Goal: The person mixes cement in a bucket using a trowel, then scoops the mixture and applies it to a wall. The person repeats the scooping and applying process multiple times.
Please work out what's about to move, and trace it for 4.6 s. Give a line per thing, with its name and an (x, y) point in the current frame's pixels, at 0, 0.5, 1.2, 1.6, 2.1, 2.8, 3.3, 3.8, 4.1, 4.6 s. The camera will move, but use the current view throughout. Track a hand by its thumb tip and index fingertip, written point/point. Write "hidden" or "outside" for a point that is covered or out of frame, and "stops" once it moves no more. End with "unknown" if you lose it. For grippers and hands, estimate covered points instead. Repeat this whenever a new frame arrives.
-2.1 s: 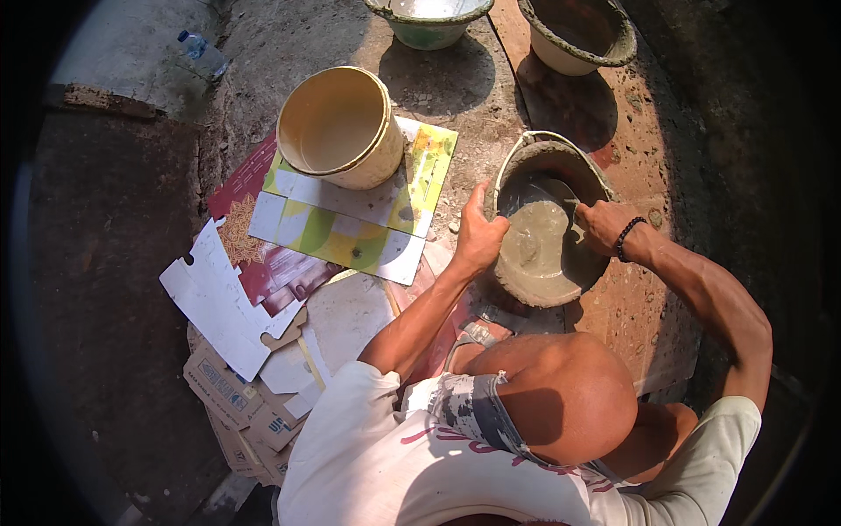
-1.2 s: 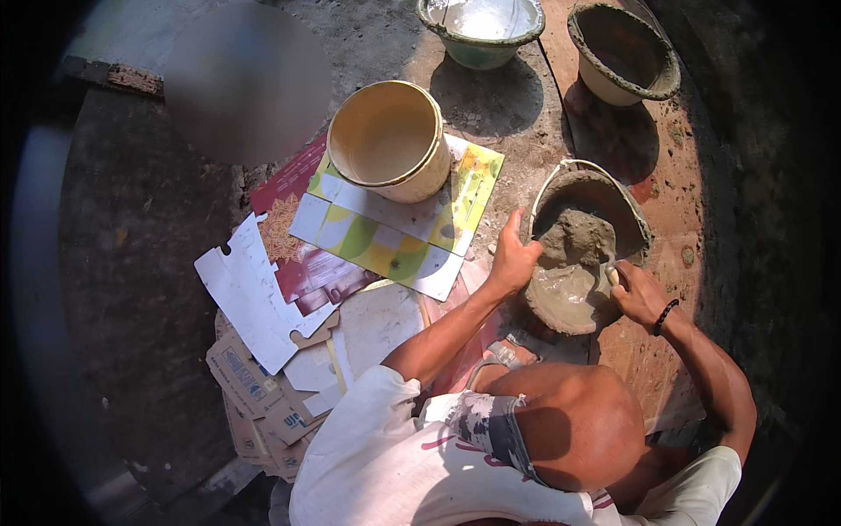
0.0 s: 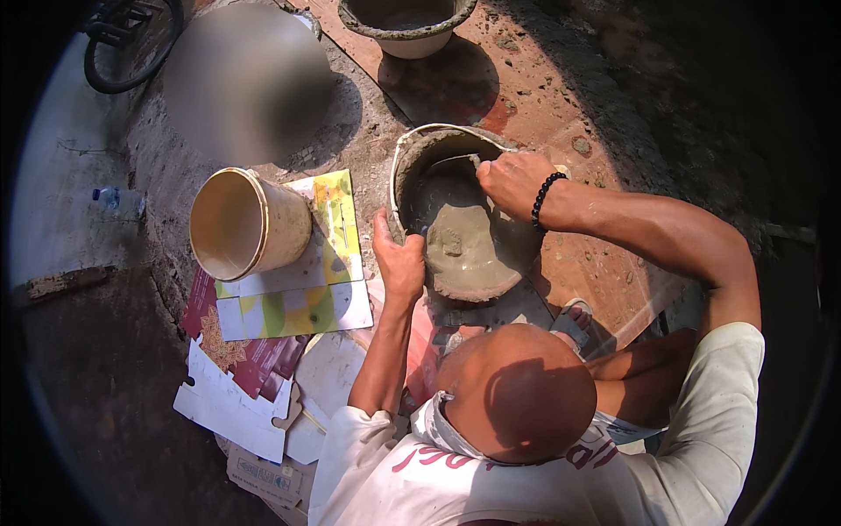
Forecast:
cement-coated bucket with white handle: (467, 216) (458, 219) (461, 213) (470, 213) (480, 212) (455, 213) (436, 224) (453, 212) (460, 211) (460, 215)
trowel with wooden handle: (473, 162) (501, 229) (458, 185) (483, 194) (514, 211) (484, 192) (470, 229) (482, 182) (477, 183) (485, 208)
left hand: (412, 237)/(393, 208) (412, 243)/(399, 213) (424, 241)/(403, 214) (426, 238)/(404, 213) (437, 230)/(419, 199) (402, 236)/(389, 205) (387, 249)/(371, 220) (401, 232)/(381, 200) (409, 234)/(389, 201) (410, 236)/(392, 206)
right hand: (497, 188)/(499, 184) (526, 244)/(524, 233) (486, 207)/(489, 196) (515, 201)/(513, 196) (536, 225)/(536, 217) (507, 210)/(507, 198) (501, 242)/(502, 235) (512, 198)/(513, 190) (500, 206)/(498, 198) (512, 222)/(512, 215)

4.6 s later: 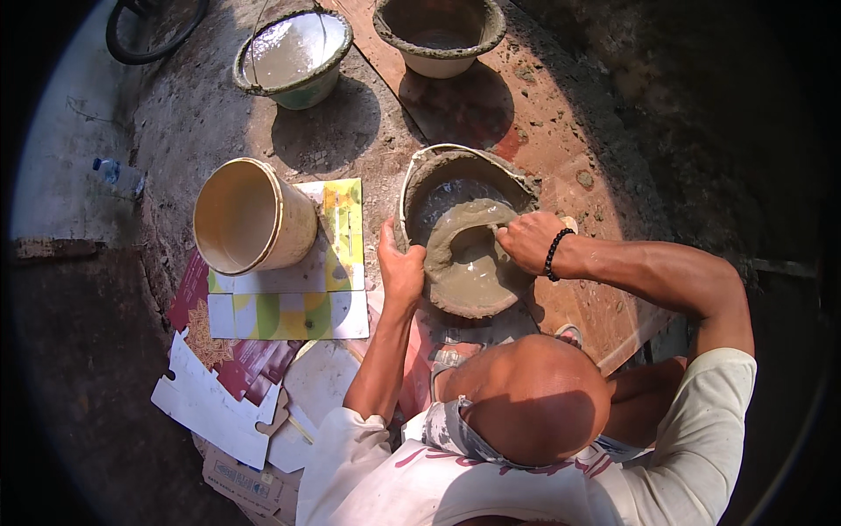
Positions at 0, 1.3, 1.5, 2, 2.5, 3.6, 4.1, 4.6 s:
trowel with wooden handle: (493, 229) (506, 247) (507, 246) (481, 268) (489, 208) (471, 188) (500, 234) (500, 210)
left hand: (418, 248)/(402, 217) (433, 255)/(422, 222) (432, 253)/(421, 219) (414, 249)/(400, 214) (408, 248)/(390, 215) (432, 249)/(417, 219) (438, 253)/(420, 220) (412, 247)/(398, 217)
right hand: (518, 244)/(518, 238) (536, 252)/(534, 248) (532, 260)/(534, 254) (482, 271)/(490, 276) (510, 236)/(510, 226) (499, 216)/(495, 195) (530, 252)/(524, 247) (521, 238)/(522, 229)

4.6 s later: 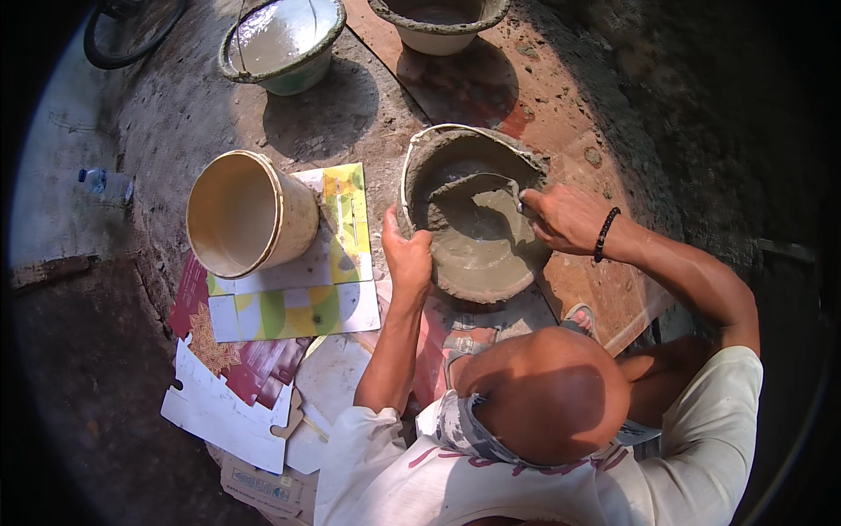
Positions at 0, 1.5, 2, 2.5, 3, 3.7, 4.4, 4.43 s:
cement-coated bucket with white handle: (477, 216) (472, 217) (455, 216) (438, 220) (384, 218) (393, 226) (443, 221) (446, 223)
trowel with wooden handle: (515, 192) (517, 242) (515, 220) (668, 289) (663, 269) (647, 186) (636, 166) (633, 170)
left hand: (424, 234)/(408, 203) (424, 241)/(408, 209) (408, 240)/(371, 210) (393, 244)/(356, 212) (335, 247)/(323, 214) (349, 251)/(339, 218) (391, 244)/(367, 211) (392, 244)/(370, 211)
right hand: (538, 220)/(538, 211) (538, 263)/(537, 254) (543, 246)/(542, 235) (662, 295)/(659, 295) (663, 273)/(658, 272) (650, 185)/(644, 189) (653, 189)/(636, 175) (649, 192)/(631, 178)

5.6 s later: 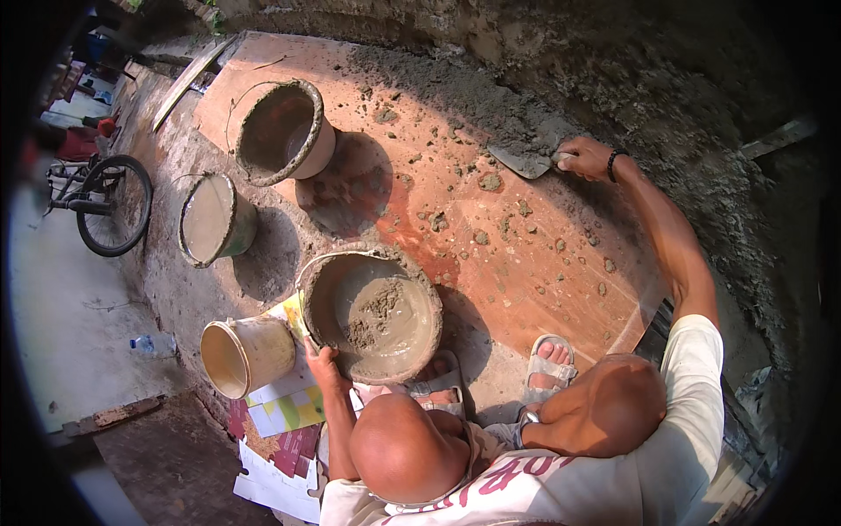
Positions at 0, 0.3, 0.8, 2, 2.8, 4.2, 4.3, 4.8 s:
trowel with wooden handle: (547, 159) (540, 139) (555, 146) (525, 125) (449, 185) (495, 104) (491, 105) (404, 273)
right hand: (563, 165)/(566, 168) (553, 139)/(562, 145) (570, 152)/(567, 155) (539, 134)/(537, 137) (485, 213)/(475, 191) (505, 109)/(510, 102) (506, 117)/(507, 110) (453, 288)/(424, 263)

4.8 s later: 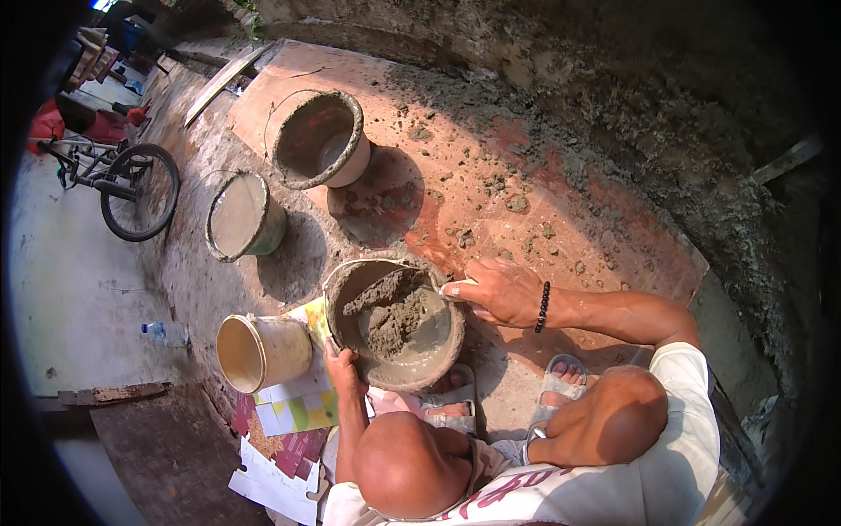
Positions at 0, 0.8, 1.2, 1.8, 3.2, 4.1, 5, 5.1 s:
cement-coated bucket with white handle: (394, 322) (396, 334) (394, 336) (396, 329) (399, 341) (397, 332) (388, 328) (387, 330)
trowel with wooden handle: (431, 283) (430, 143) (478, 109) (474, 147) (454, 99) (417, 202) (508, 132) (521, 142)
right hand: (477, 301)/(451, 275) (439, 153)/(437, 148) (482, 115)/(483, 109) (504, 168)/(491, 145) (462, 100)/(460, 95) (487, 220)/(459, 196) (521, 137)/(516, 141) (536, 155)/(532, 153)

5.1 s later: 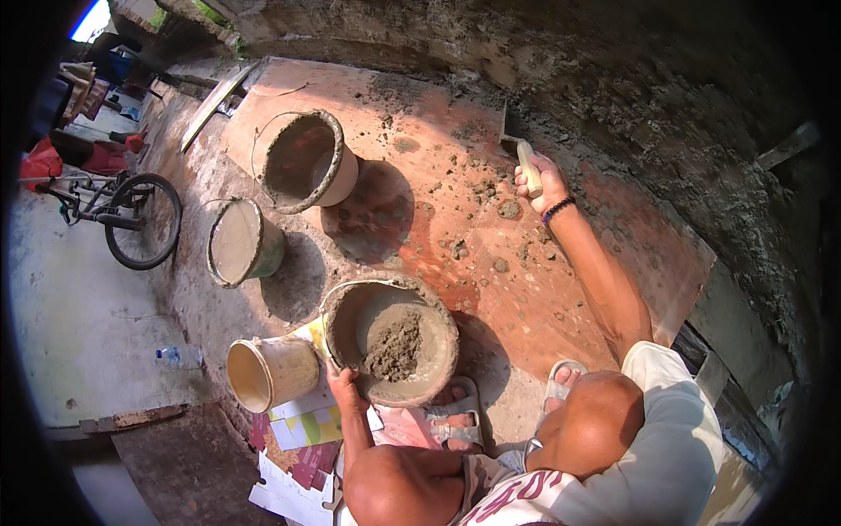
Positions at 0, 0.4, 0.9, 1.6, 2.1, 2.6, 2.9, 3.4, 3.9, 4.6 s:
cement-coated bucket with white handle: (390, 341) (388, 338) (386, 337) (387, 335) (402, 327) (408, 323) (401, 327) stops
trowel with wooden handle: (514, 141) (573, 184) (591, 218) (612, 172) (540, 219) (402, 310) (416, 319) (403, 304) (415, 320) (406, 296)
left hand: (353, 370)/(330, 347) (352, 368)/(332, 347) (349, 368)/(327, 344) (351, 366)/(330, 343) (358, 363)/(339, 342) (367, 357)/(347, 335) (371, 355)/(352, 330) (376, 354)/(356, 331) stops
right hand: (530, 154)/(526, 151) (582, 217)/(582, 195) (617, 247)/(611, 218) (635, 198)/(632, 172) (604, 245)/(585, 214) (472, 321)/(422, 314) (449, 318)/(425, 309) (437, 309)/(427, 291) (449, 336)/(438, 316) (433, 302)/(428, 291)

